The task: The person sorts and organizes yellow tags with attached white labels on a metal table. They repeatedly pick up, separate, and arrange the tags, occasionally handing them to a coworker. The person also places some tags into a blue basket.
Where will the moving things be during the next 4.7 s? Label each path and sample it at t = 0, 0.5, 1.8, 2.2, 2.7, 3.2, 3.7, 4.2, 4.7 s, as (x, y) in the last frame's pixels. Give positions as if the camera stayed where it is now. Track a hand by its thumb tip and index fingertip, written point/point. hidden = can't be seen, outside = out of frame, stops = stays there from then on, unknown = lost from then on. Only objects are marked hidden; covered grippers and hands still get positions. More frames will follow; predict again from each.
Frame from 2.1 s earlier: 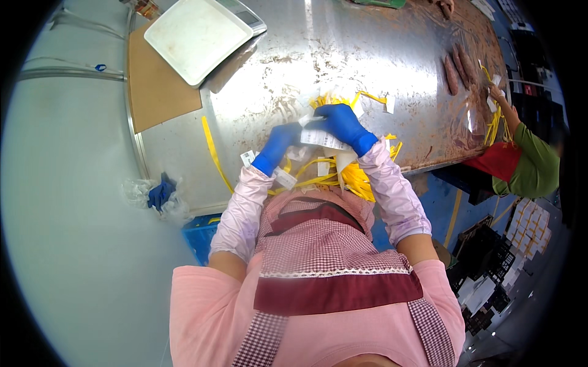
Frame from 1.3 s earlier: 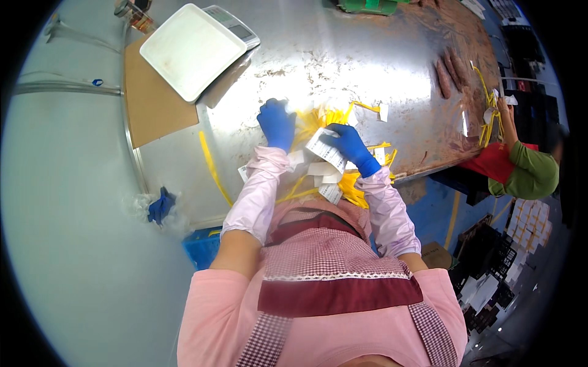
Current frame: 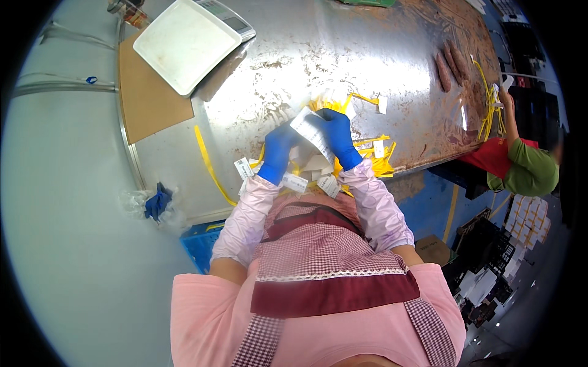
strip of white printed labels: (313, 135) (314, 138) (375, 191) (340, 174) (335, 171) (353, 158) (347, 176) (354, 158) (339, 153)
large bundle of yellow tags: (347, 151) (347, 151) (347, 151) (347, 151) (322, 159) (317, 149) (317, 155) (310, 144) (337, 137)
small loose bunch of yellow tags: (262, 165) (262, 165) (262, 165) (284, 155) (284, 145) (281, 138) (270, 128) (243, 131) (182, 104)
left hand: (293, 130)/(298, 127) (292, 127)/(296, 121) (241, 137)/(239, 125) (294, 140)/(295, 131) (264, 150)/(271, 141) (263, 138)/(266, 134) (249, 121)/(252, 120) (228, 127)/(231, 122) (154, 139)/(154, 135)
right hand: (309, 118)/(309, 121) (307, 120)/(311, 120) (376, 184)/(370, 175) (333, 166)/(329, 153) (321, 158)/(317, 143) (296, 166)/(294, 158) (312, 172)/(311, 166) (307, 149)/(307, 146) (334, 144)/(337, 139)

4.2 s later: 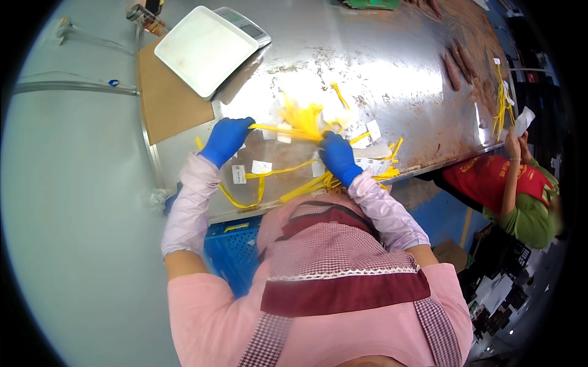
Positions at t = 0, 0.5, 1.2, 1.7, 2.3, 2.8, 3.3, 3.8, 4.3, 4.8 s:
strip of white printed labels: (369, 158) (354, 153) (361, 150) (367, 156) (281, 205) (331, 180) (398, 168) (396, 192) (409, 218) (363, 211)
large bundle of yellow tags: (326, 143) (352, 137) (356, 140) (348, 147) (391, 136) (391, 136) (387, 132) (368, 119) (390, 115) (384, 111)
small loose bunch of yellow tags: (262, 128) (204, 104) (227, 132) (235, 137) stops
left hand: (247, 127)/(250, 123) (176, 139)/(175, 135) (225, 155)/(223, 153) (160, 179)/(160, 170) (213, 156)/(221, 137) (212, 132)/(211, 120) (390, 119)/(382, 106) (362, 66)/(363, 69) (373, 126)/(372, 113) (334, 164)/(337, 164)
right hand: (323, 150)/(323, 147) (349, 145)/(353, 140) (352, 140)/(358, 134) (362, 150)/(361, 141) (263, 196)/(256, 181) (323, 171)/(323, 162) (363, 139)/(368, 136) (370, 195)/(372, 192) (417, 199)/(412, 186) (363, 187)/(355, 177)

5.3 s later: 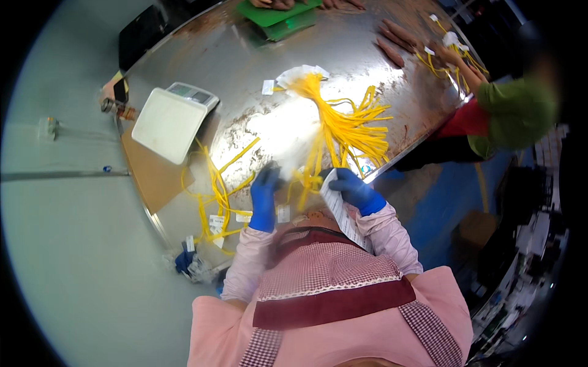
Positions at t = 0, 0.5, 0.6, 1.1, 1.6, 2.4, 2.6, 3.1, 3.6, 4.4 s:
strip of white printed labels: (339, 207) (338, 200) (339, 199) (334, 201) (350, 194) (316, 207) (333, 208) (316, 224) (338, 205) (308, 191)
yellow tag with white label: (301, 181) (316, 186) (315, 190) (309, 184) (330, 174) (285, 187) (274, 192) (295, 185) (287, 181) (272, 184)
left hand: (273, 172)/(270, 166) (304, 190)/(306, 183) (303, 189)/(306, 182) (304, 197)/(307, 188) (270, 207)/(268, 196) (274, 189)/(270, 187) (235, 190)/(233, 188) (284, 177)/(298, 177) (253, 165)/(262, 161) (267, 194)/(264, 170)
right hand: (329, 187)/(320, 180) (333, 175)/(321, 170) (333, 173)/(321, 169) (328, 173)/(317, 171) (349, 164)/(338, 160) (307, 197)/(300, 195) (317, 195)/(313, 191) (300, 217)/(295, 201) (322, 198)/(319, 186) (298, 185)/(297, 177)

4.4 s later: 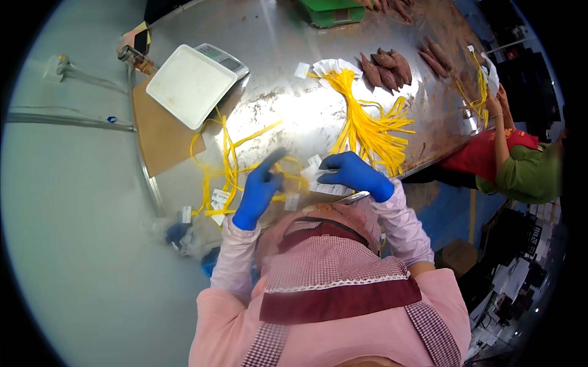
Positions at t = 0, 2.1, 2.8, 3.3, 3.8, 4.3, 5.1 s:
strip of white printed labels: (328, 185) (321, 188) (354, 195) (353, 135) (379, 183) (362, 184) (311, 172)
large bundle of yellow tags: (360, 120) (360, 120) (360, 120) (369, 116) (372, 159) (371, 158) (365, 162)
small loose bunch of yellow tags: (226, 164) (226, 164) (226, 164) (226, 164) (210, 175) (207, 186) (207, 186)
yellow tag with white label: (290, 170) (290, 171) (265, 185) (242, 191) (248, 196) (246, 187) (246, 187)
yellow tag with white label: hidden hidden hidden hidden (321, 167) (313, 169) (289, 161)
left hand: (286, 179)/(288, 154) (265, 157)/(269, 152) (244, 171)/(249, 169) (332, 155)/(326, 129) (241, 184)/(233, 169) (301, 172)/(296, 169) (279, 170)/(283, 164)
right hand: (320, 178)/(319, 169) (312, 178)/(316, 170) (346, 186)/(346, 179) (349, 113)/(365, 99) (373, 173)/(376, 164) (357, 171)/(354, 160) (299, 159)/(300, 154)

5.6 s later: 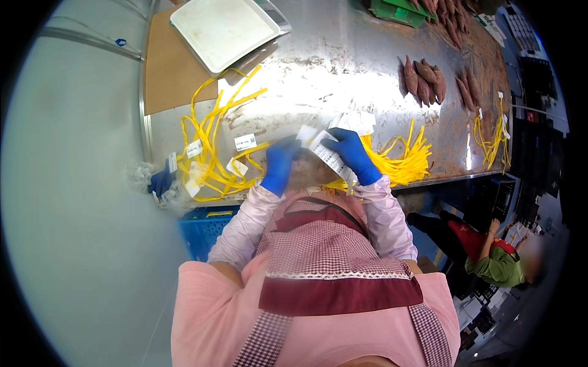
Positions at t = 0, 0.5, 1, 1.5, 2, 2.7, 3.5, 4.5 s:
strip of white printed labels: (331, 155) (320, 149) (323, 146) (323, 147) (321, 152) (371, 173) (344, 158) (332, 149)
yellow tag with white label: (306, 137) (306, 142) hidden hidden hidden (314, 153) (310, 170) (310, 170)
left hand: (298, 143)/(299, 138) (299, 146)/(305, 142) (302, 147)/(308, 144) (304, 148)/(309, 146) (307, 140)/(311, 141) (317, 146)/(313, 139) (307, 141)/(308, 135) (312, 147)/(313, 142)
right hand: (323, 140)/(324, 136) (317, 140)/(323, 139) (318, 139)/(324, 136) (320, 140)/(326, 136) (317, 145)/(324, 136) (367, 154)/(366, 149) (336, 143)/(337, 134) (327, 141)/(336, 136)

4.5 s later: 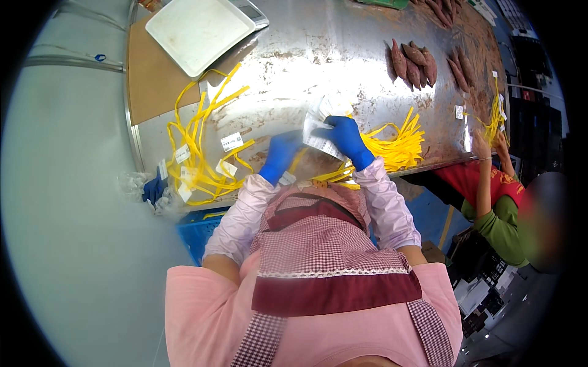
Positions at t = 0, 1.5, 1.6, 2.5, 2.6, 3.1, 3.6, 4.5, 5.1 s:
strip of white printed labels: (321, 141) (354, 144) (355, 143) (365, 160) (366, 160) (356, 159) (340, 152) (343, 145) (335, 143)
yellow tag with white label: (307, 134) (302, 158) (299, 159) (290, 155) (288, 154) (283, 152) stops
left hand: (300, 141)/(302, 136) (286, 159)/(281, 158) (283, 161)/(277, 160) (327, 155)/(330, 150) (326, 154)/(330, 149) (320, 132)/(321, 130) (320, 134)/(321, 130) (315, 134)/(315, 132) (316, 138)/(320, 138)
right hand: (315, 134)/(324, 128) (349, 129)/(347, 128) (349, 124)/(346, 124) (365, 147)/(363, 139) (364, 145)/(363, 138) (352, 144)/(351, 139) (333, 138)/(334, 131) (337, 128)/(336, 126) (328, 132)/(335, 129)

